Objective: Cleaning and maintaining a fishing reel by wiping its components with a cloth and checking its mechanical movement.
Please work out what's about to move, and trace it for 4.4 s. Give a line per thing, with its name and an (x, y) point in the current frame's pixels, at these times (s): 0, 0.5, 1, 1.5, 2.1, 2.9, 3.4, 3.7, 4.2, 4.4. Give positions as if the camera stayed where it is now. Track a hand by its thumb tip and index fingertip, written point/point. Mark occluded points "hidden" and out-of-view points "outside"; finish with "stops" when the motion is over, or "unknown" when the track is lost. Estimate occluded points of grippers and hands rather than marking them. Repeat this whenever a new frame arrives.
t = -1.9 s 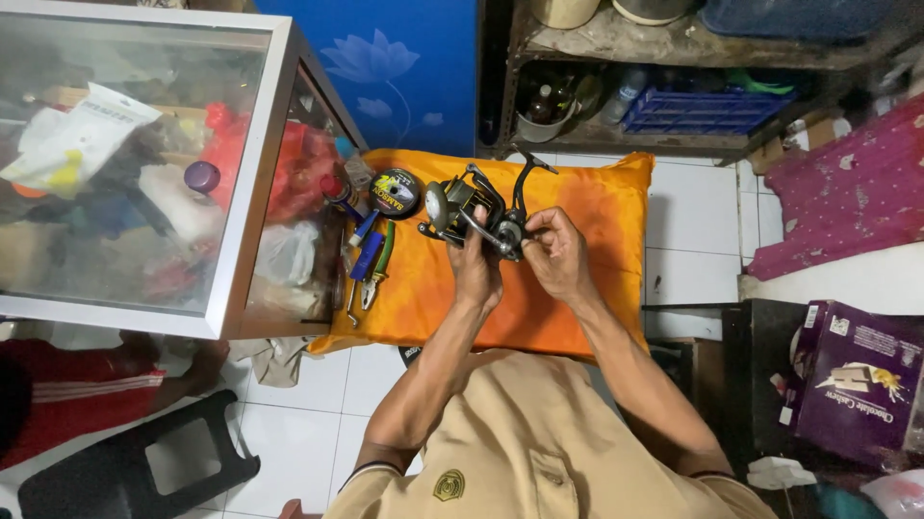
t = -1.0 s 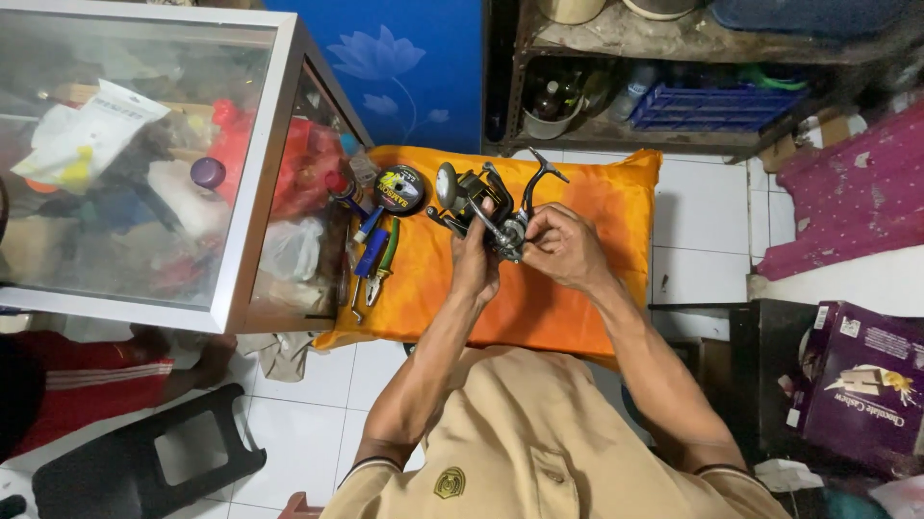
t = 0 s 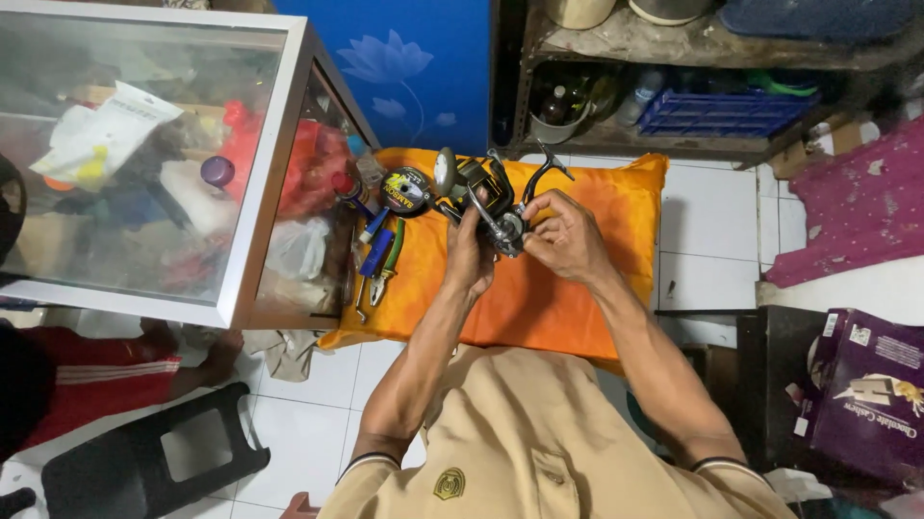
black and gold spinning fishing reel: (489, 200) (486, 198) (454, 199) (434, 209) (442, 202) (446, 203) (450, 203) (455, 206) (461, 210) (464, 211)
crumpled white wiping cloth: hidden hidden (487, 255) (489, 250) (493, 240) (497, 235) (545, 228) (525, 223) (520, 228) (517, 229)
left hand: (486, 190)/(490, 197) (470, 177)/(501, 179) (437, 194)/(458, 187) (424, 225)/(433, 214) (445, 194)/(443, 189) (450, 199)/(454, 196) (451, 201)/(456, 197) (459, 205)/(463, 203) (466, 202)/(466, 201) (468, 203)/(467, 204)
right hand: (524, 240)/(526, 214) (529, 238)/(529, 217) (517, 236)/(507, 242) (488, 266)/(485, 257) (496, 246)/(490, 234) (503, 240)/(490, 227) (545, 229)/(537, 212) (507, 232)/(505, 194) (500, 244)/(494, 212) (502, 248)/(498, 215)

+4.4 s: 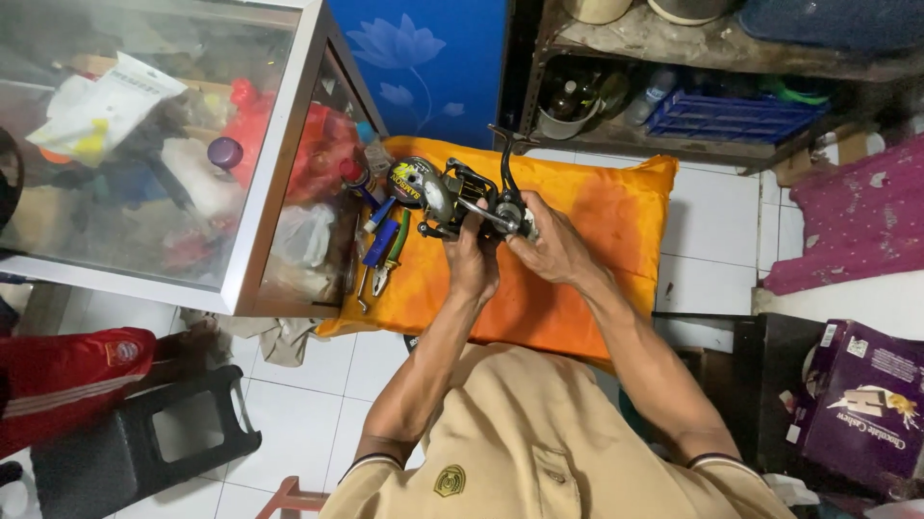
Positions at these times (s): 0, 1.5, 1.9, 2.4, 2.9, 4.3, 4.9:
black and gold spinning fishing reel: (478, 203) (484, 205) (492, 215) (485, 217) (475, 210) (497, 231) (514, 259)
crumpled white wiping cloth: (530, 223) (556, 226) (538, 234) (531, 212) (526, 249) (542, 216) (574, 229)
left hand: (484, 195)/(483, 196) (486, 205)/(490, 202) (495, 220)/(492, 219) (488, 219)/(488, 210) (473, 207)/(481, 201) (533, 233)/(512, 210) (553, 254)/(520, 223)
right hand: (513, 242)/(511, 208) (544, 223)/(551, 192) (533, 223)/(517, 217) (538, 217)/(531, 200) (526, 260)/(516, 250) (540, 224)/(537, 233) (590, 210)/(576, 225)

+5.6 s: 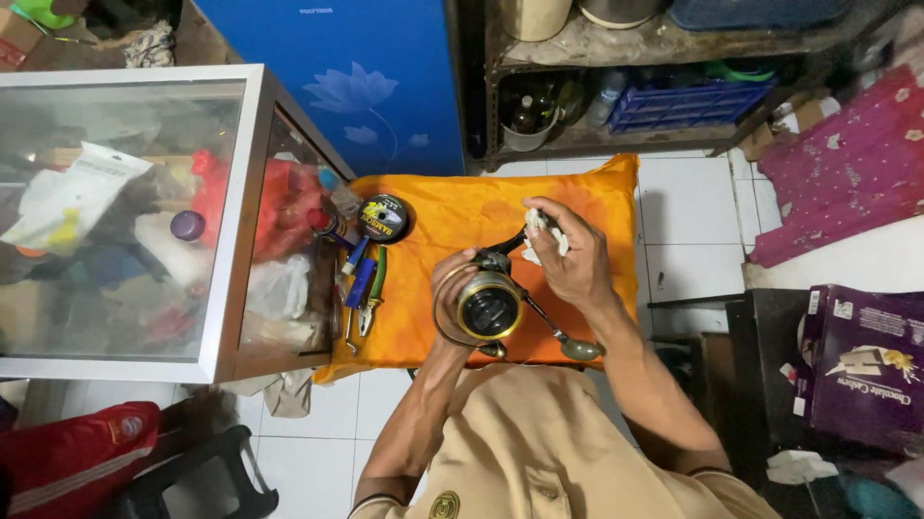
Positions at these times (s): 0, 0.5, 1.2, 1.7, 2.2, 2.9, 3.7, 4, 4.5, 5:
black and gold spinning fishing reel: (488, 298) (475, 283) (467, 270) (464, 266) (470, 261) (471, 260) (452, 265) (455, 254) (446, 237) (434, 247)
crumpled white wiping cloth: (543, 236) (543, 243) (513, 236) (517, 239) (519, 214) (543, 208) (567, 213) (577, 215) (542, 232) hidden
left hand: (495, 285)/(472, 265) (494, 277)/(455, 250) (491, 278)/(466, 250) (444, 284)/(423, 263) (409, 295)/(387, 276) (452, 263)/(423, 243) (485, 276)/(456, 245) (469, 256)/(451, 232) (437, 232)/(452, 216) (447, 245)/(436, 236)
right hand: (530, 228)/(528, 201) (544, 221)/(528, 221) (495, 236)/(484, 232) (522, 219)/(501, 224) (498, 205)/(496, 191) (531, 190)/(523, 180) (562, 230)/(540, 235) (599, 183)/(572, 196) (546, 211)/(532, 218) (475, 240)/(465, 246)

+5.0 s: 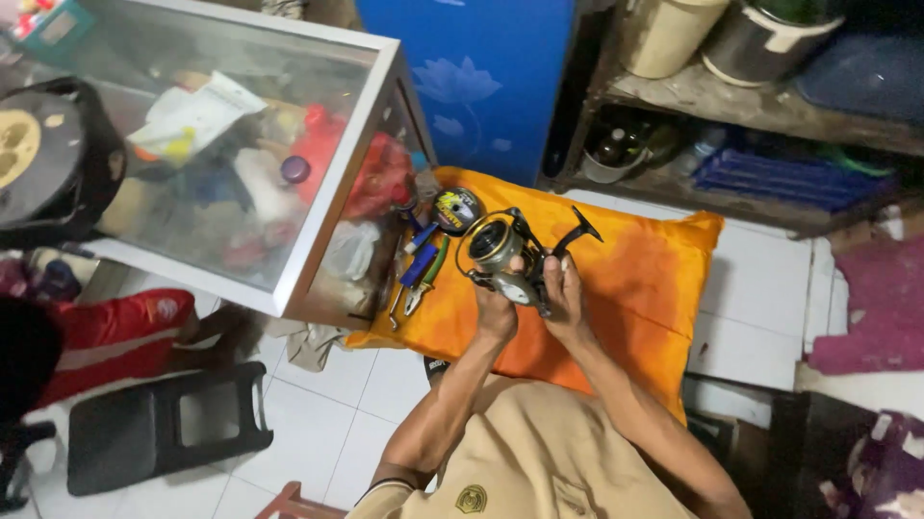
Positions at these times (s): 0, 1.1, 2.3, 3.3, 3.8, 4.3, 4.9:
black and gold spinning fishing reel: (508, 252) (478, 246) (488, 249) (509, 258) (505, 259) (507, 253) (512, 260)
crumpled white wiping cloth: hidden (543, 250) (543, 275) (557, 264) (582, 246) (562, 263) (564, 261)
left hand: (525, 254)/(516, 242) (435, 244)/(467, 226) (440, 244)/(469, 227) (494, 260)/(486, 239) (464, 251)/(474, 230) (472, 240)/(490, 225) (481, 260)/(484, 235)
right hand: (550, 257)/(536, 259) (539, 251)/(535, 222) (556, 257)/(536, 238) (573, 232)/(546, 240) (594, 239)/(567, 226) (563, 255)/(549, 223) (577, 268)/(574, 231)

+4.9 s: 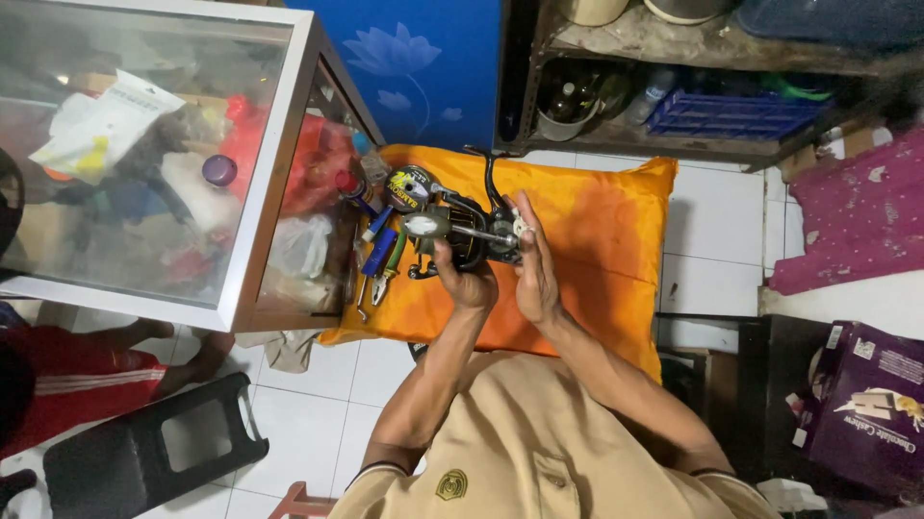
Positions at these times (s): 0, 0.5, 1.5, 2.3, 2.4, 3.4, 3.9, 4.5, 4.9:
black and gold spinning fishing reel: (469, 232) (473, 241) (480, 251) (460, 245) (456, 245) (476, 234) (480, 254) (509, 231) (528, 232)
crumpled white wiping cloth: (520, 226) (517, 245) (547, 224) (553, 256) (555, 246) (564, 270) (598, 232) hidden hidden
left hand: (436, 237)/(437, 211) (442, 249)/(460, 219) (446, 244)/(469, 220) (422, 243)/(449, 215) (422, 239)/(449, 216) (505, 252)/(470, 212) (469, 263)/(477, 227) (507, 226)/(512, 194) (513, 234)/(507, 191)
right hand: (533, 232)/(526, 194) (529, 233)/(517, 192) (526, 226)/(522, 209) (535, 243)/(527, 231) (550, 234)/(543, 219) (574, 260)/(545, 256) (592, 239)/(580, 223) (549, 246)/(543, 292) (599, 244)/(589, 293)

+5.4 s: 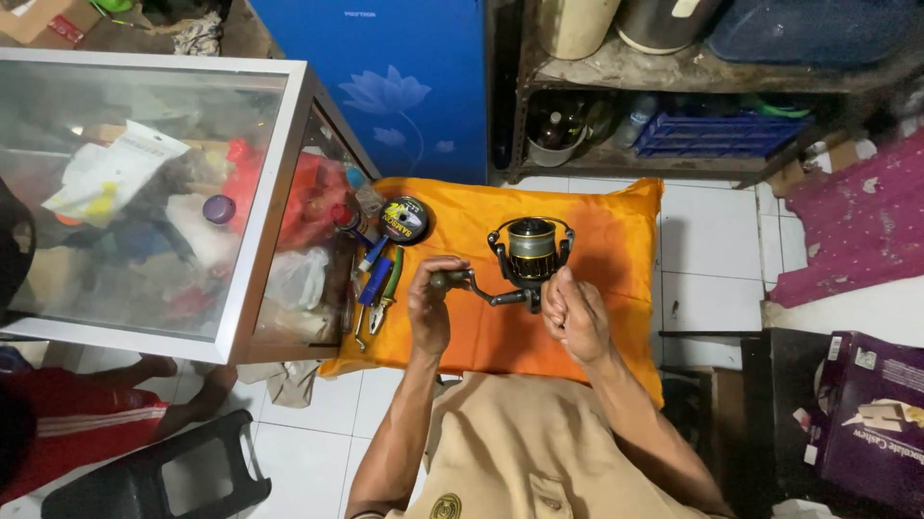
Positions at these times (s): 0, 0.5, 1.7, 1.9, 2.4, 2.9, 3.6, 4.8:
black and gold spinning fishing reel: (530, 258) (525, 274) (538, 250) (528, 245) (535, 241) (515, 244) (483, 261) (446, 275)
crumpled white wiping cloth: hidden hidden hidden hidden hidden (585, 261) (502, 259) (496, 251)
left hand: (407, 294)/(458, 265) (453, 258)/(447, 284) (488, 274)/(512, 266) (534, 277)/(527, 230) (513, 247)/(534, 248) (474, 238)/(541, 240) (454, 265)/(505, 275) (438, 286)/(463, 299)
right hand: (567, 267)/(562, 309) (555, 288)/(546, 327) (570, 306)/(556, 341) (563, 289)/(547, 325) (557, 284)/(535, 270) (579, 264)/(582, 229) (498, 259)/(489, 247) (486, 253)/(484, 238)

